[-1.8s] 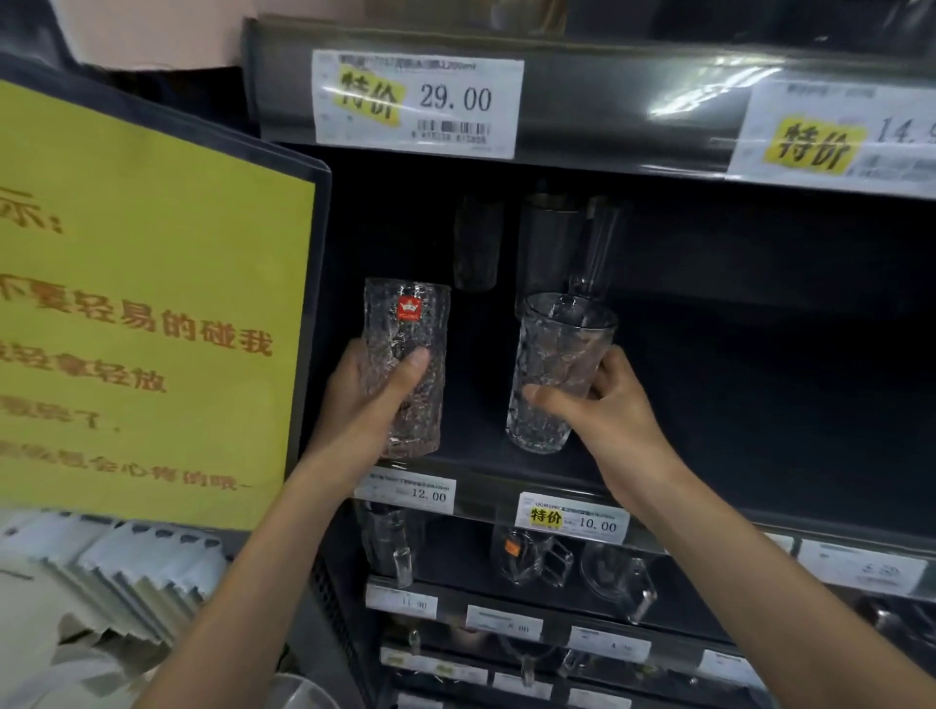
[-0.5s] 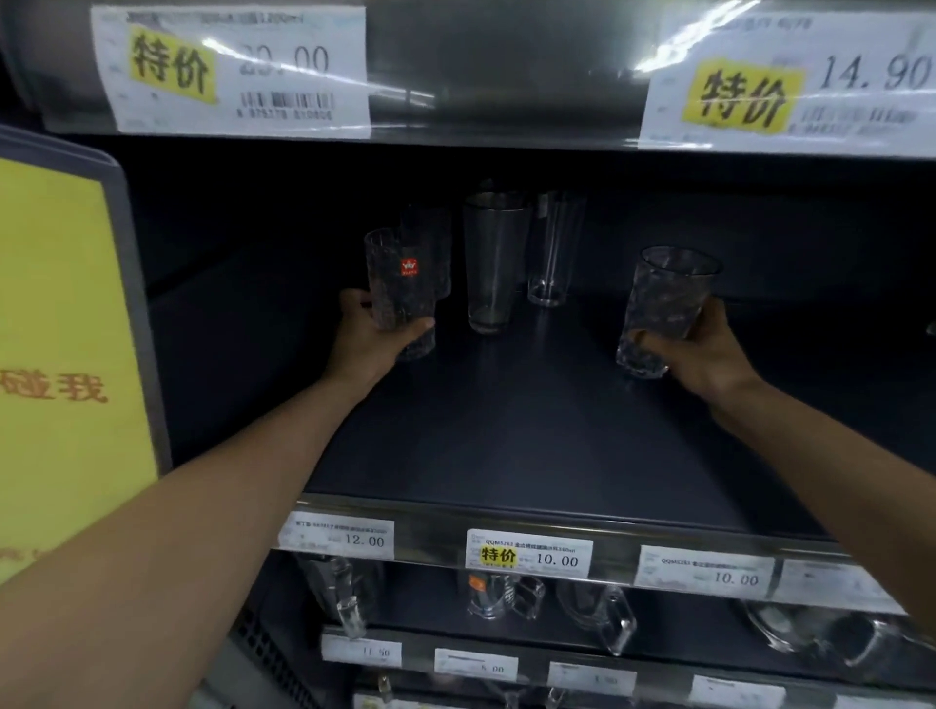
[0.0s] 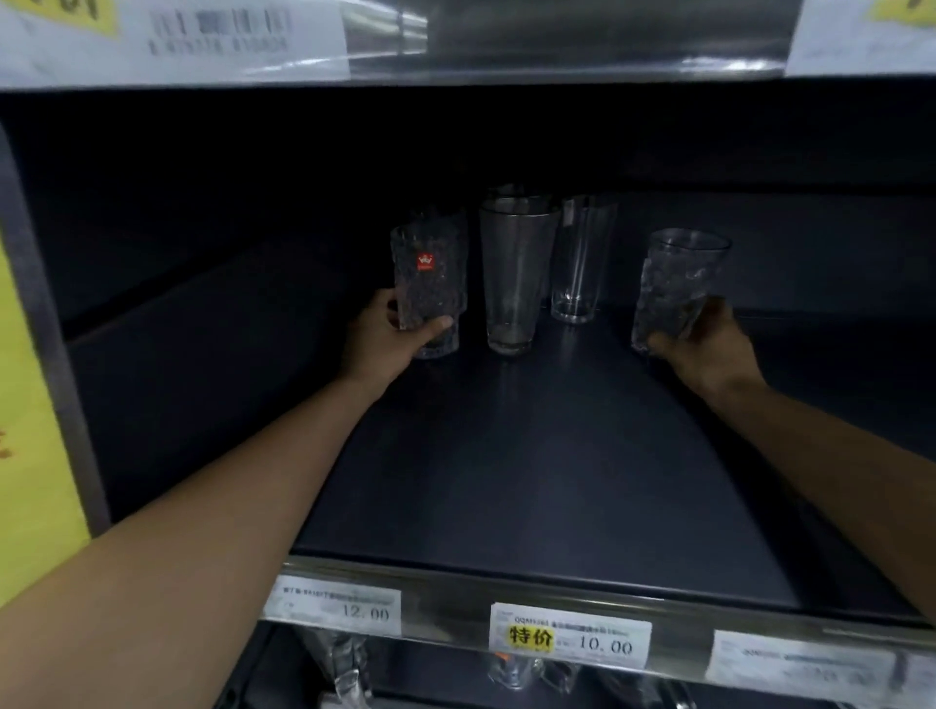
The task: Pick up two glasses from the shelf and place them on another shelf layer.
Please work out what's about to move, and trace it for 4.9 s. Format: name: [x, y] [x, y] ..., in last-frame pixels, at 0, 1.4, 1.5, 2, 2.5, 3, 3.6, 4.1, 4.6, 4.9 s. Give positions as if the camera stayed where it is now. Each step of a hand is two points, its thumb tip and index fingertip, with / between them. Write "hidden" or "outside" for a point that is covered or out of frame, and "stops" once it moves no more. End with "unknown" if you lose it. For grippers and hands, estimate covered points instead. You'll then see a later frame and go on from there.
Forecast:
diamond-patterned glass with gold rim: [677, 292] [646, 270] stops
left hand: [448, 317]/[417, 294] [432, 313]/[409, 308] [433, 313]/[410, 308] [418, 319]/[406, 316] [523, 385]/[539, 376] outside unknown
right hand: [645, 334]/[683, 309] [631, 307]/[652, 307] [632, 307]/[651, 306] [641, 309]/[670, 298] [808, 482]/[796, 437] unknown

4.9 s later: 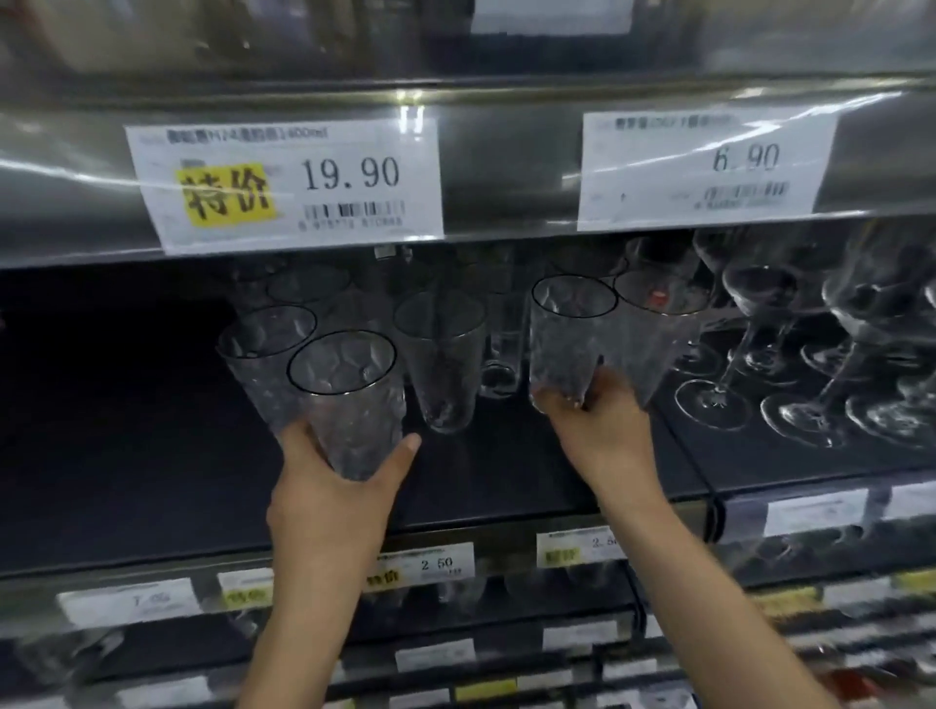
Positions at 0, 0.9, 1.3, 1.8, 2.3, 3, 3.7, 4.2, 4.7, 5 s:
diamond-patterned glass with gold rim: [351, 402] [328, 444] outside outside outside outside outside outside outside outside
diamond-patterned glass with gold rim: [567, 341] [591, 385] [367, 643] outside outside outside outside outside outside outside
left hand: [412, 434]/[331, 413] [410, 457]/[319, 440] outside unknown
right hand: [539, 378]/[566, 378] [583, 402]/[599, 379] outside/[282, 579] outside outside outside outside outside outside/[29, 301] outside/[38, 297]

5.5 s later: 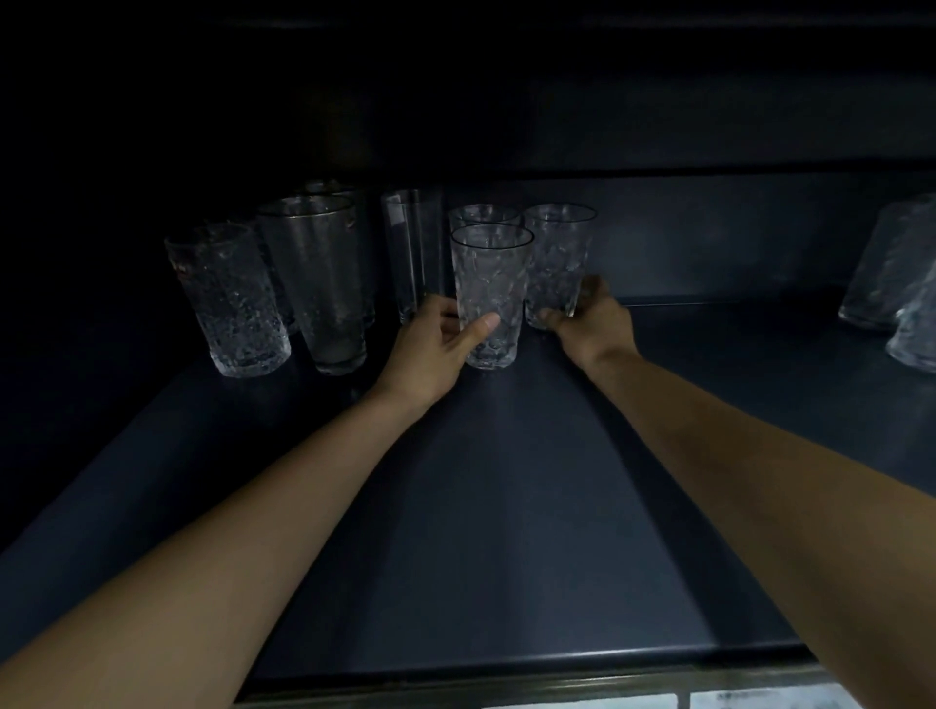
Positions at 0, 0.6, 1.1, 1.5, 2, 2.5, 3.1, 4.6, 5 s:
diamond-patterned glass with gold rim: [917, 314] [917, 314] [917, 314] [917, 314] [917, 314] [917, 314] [917, 314] outside outside
left hand: [495, 313]/[468, 310] [491, 311]/[469, 310] [493, 312]/[468, 311] [495, 363]/[472, 333] [519, 487]/[524, 481] outside unknown
right hand: [544, 308]/[571, 291] [545, 306]/[570, 296] [543, 305]/[567, 300] [577, 322]/[594, 318] [719, 515]/[724, 486] unknown

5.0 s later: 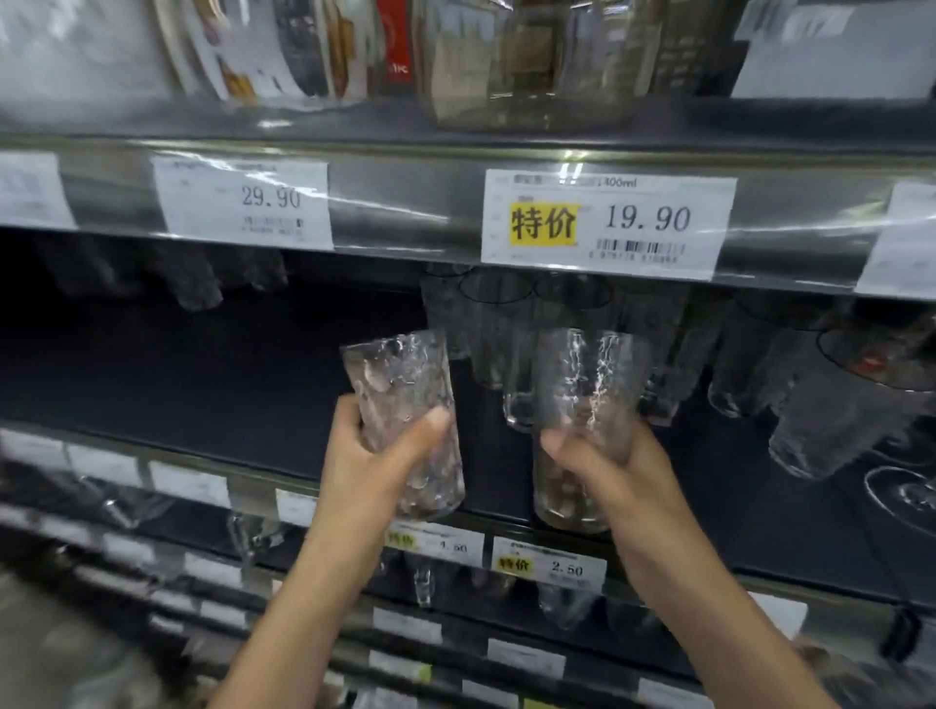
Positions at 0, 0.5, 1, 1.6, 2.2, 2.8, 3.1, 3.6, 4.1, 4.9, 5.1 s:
diamond-patterned glass with gold rim: [408, 424] [31, 658] outside outside [81, 331] [153, 312] [186, 297] [207, 278] [206, 273] [213, 268] [214, 269]
hammered tapered glass: [584, 427] [239, 555] outside outside [107, 348] [223, 314] [251, 290] [284, 269] [291, 261] [298, 253] [297, 253]
left hand: [453, 415]/[409, 389] [38, 614]/[58, 562] outside outside [82, 330]/[95, 310] [157, 330]/[158, 292] [183, 322]/[178, 299] [199, 294]/[197, 289] [199, 286]/[194, 308] [203, 281]/[202, 309] [203, 281]/[202, 309]
right hand: [537, 440]/[549, 413] [203, 546]/[224, 517] outside outside [88, 344]/[158, 324] [200, 344]/[259, 305] [234, 330]/[283, 302] [264, 305]/[317, 286] [281, 291]/[321, 287] [290, 285]/[329, 283] [291, 284]/[329, 282]

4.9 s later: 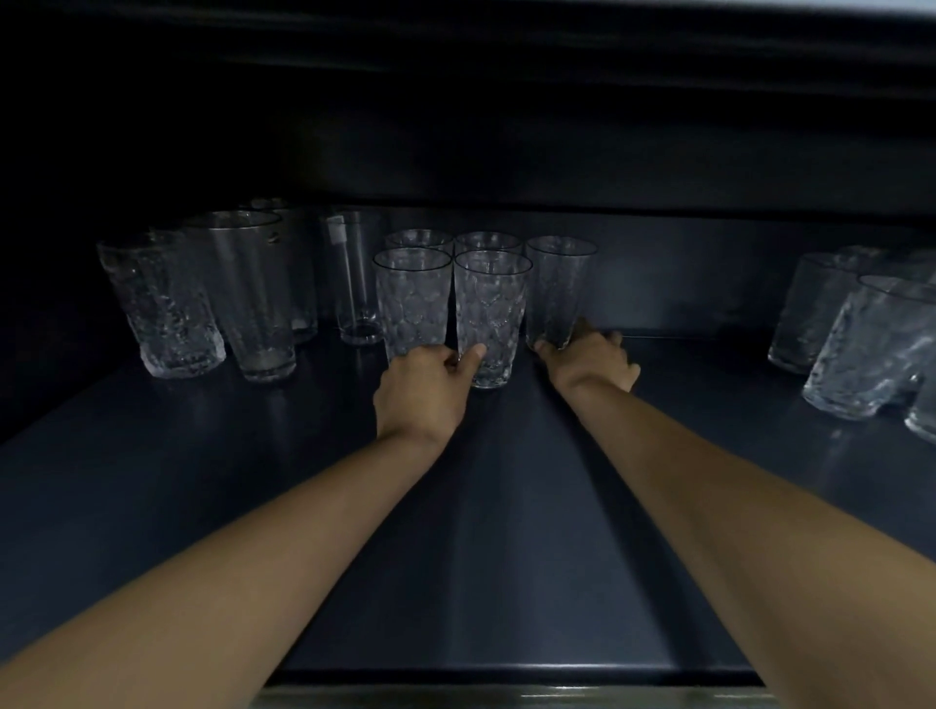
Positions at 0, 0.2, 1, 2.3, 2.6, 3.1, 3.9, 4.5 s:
left hand: [480, 337]/[458, 381] [480, 337]/[458, 381] [465, 364]/[468, 378] unknown

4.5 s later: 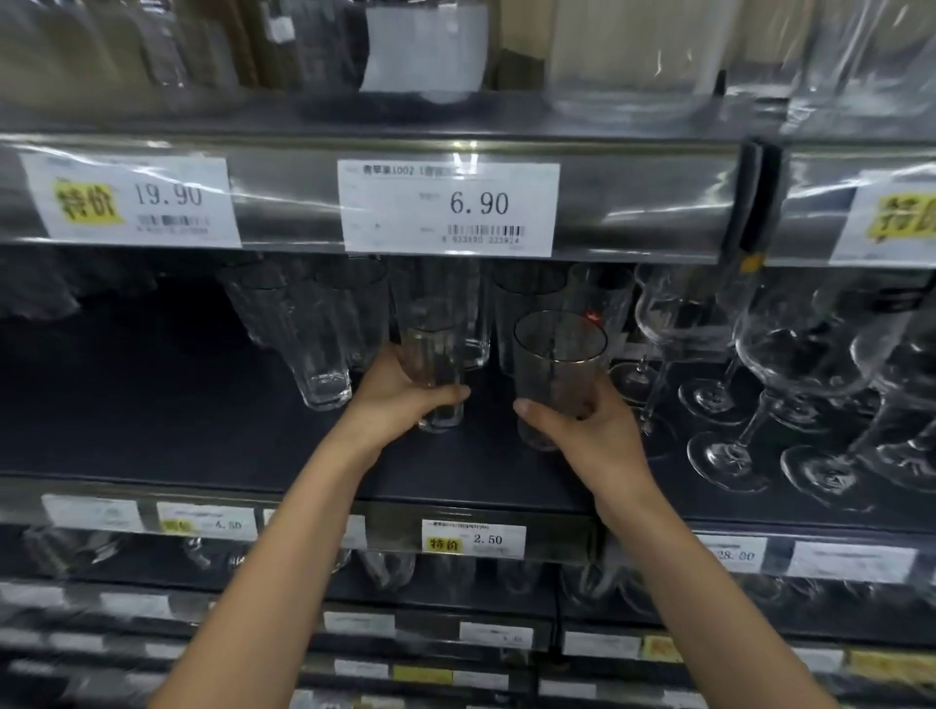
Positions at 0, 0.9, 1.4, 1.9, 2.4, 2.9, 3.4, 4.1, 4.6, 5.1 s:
clear hexagonal glass: [434, 364] [13, 697] outside outside outside outside outside outside outside outside
hammered tapered glass: [557, 377] [308, 533] outside outside outside outside outside outside outside outside
left hand: [468, 393]/[445, 370] [12, 665]/[118, 627] unknown
right hand: [516, 401]/[548, 371] [315, 484]/[250, 533] outside outside outside outside outside outside outside outside

